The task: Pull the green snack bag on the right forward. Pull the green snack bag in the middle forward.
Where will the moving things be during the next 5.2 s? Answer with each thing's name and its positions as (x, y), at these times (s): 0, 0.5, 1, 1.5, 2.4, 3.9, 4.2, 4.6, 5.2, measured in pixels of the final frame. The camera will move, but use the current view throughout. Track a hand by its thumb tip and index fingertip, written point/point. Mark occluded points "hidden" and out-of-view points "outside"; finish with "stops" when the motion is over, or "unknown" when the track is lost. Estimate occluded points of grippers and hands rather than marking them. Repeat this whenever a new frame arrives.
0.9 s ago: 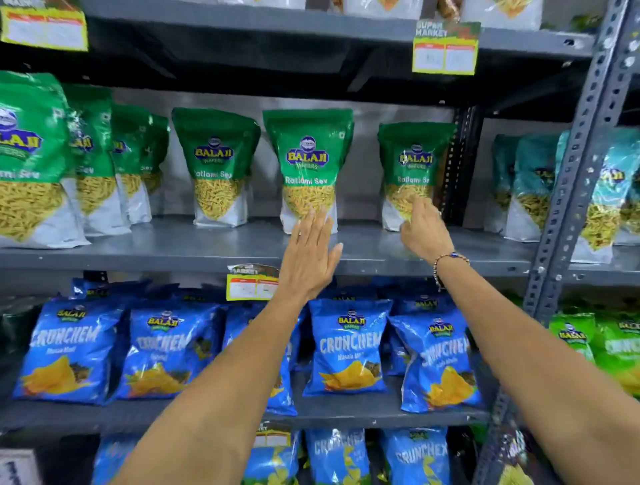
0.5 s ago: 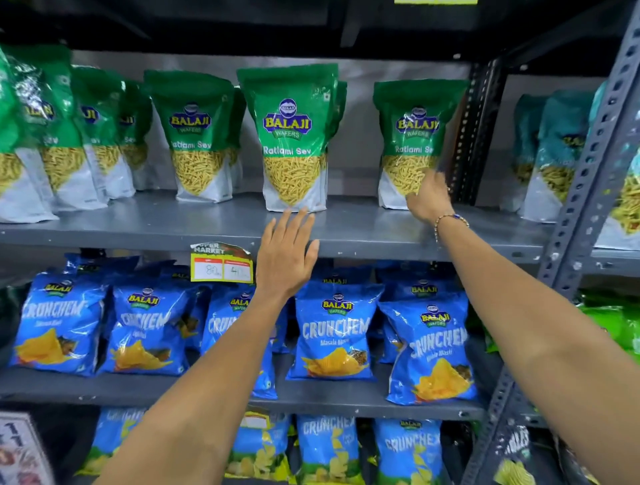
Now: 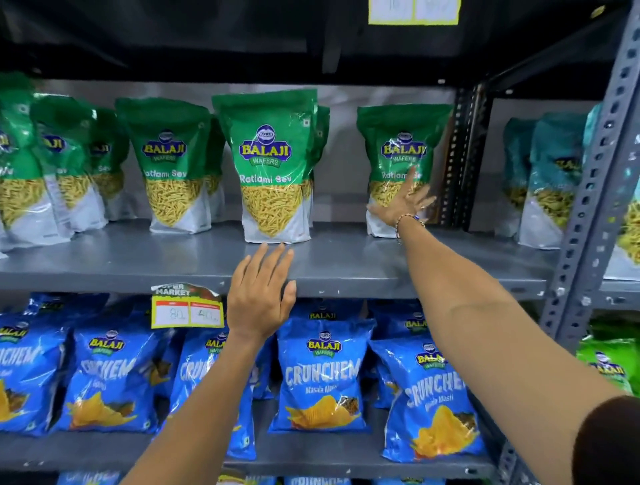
green Balaji Ratlami Sev bag: (402, 169) (401, 169) (407, 169) (417, 171) (426, 172) (433, 174) stops
left hand: (290, 272)/(285, 247) (289, 272)/(284, 248) (288, 272)/(284, 250) (288, 273)/(284, 251) (287, 276)/(282, 255) (105, 265)/(117, 246) (106, 266)/(118, 246) stops
right hand: (368, 208)/(413, 170) (368, 214)/(408, 169) (375, 219)/(420, 169) (375, 226)/(433, 168) (380, 233)/(446, 169) (238, 216)/(280, 172) (238, 218)/(275, 173) (236, 224)/(272, 173) (228, 231)/(269, 173)

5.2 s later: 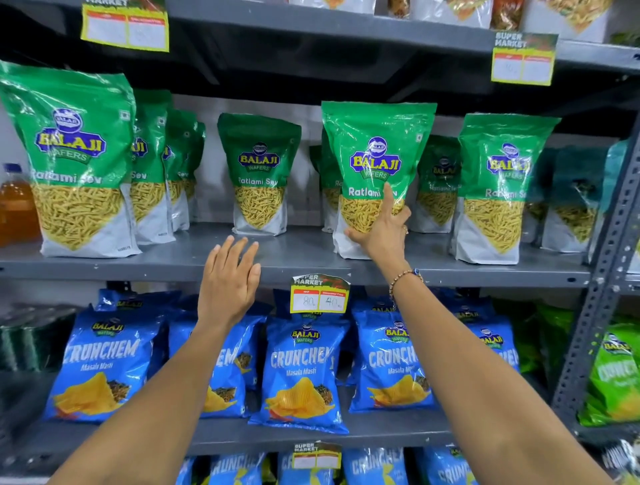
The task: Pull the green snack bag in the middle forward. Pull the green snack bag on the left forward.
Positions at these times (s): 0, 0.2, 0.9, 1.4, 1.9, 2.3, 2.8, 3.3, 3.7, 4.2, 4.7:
green Balaji Ratlami Sev bag: (259, 173) (259, 173) (259, 173) (259, 173) (259, 172) (260, 172) (253, 171) (244, 170) (237, 169) (238, 170) (242, 171)
left hand: (253, 263)/(249, 247) (253, 262)/(248, 247) (248, 262)/(245, 247) (157, 259)/(154, 243) (156, 258)/(161, 236) stops
right hand: (348, 232)/(387, 185) (347, 234)/(387, 185) (343, 220)/(392, 182) (254, 214)/(274, 186) (227, 212)/(258, 175) (239, 222)/(259, 176) (229, 232)/(251, 174) (217, 240)/(240, 175) (199, 232)/(238, 173) (202, 240)/(239, 187) (209, 235)/(242, 185)

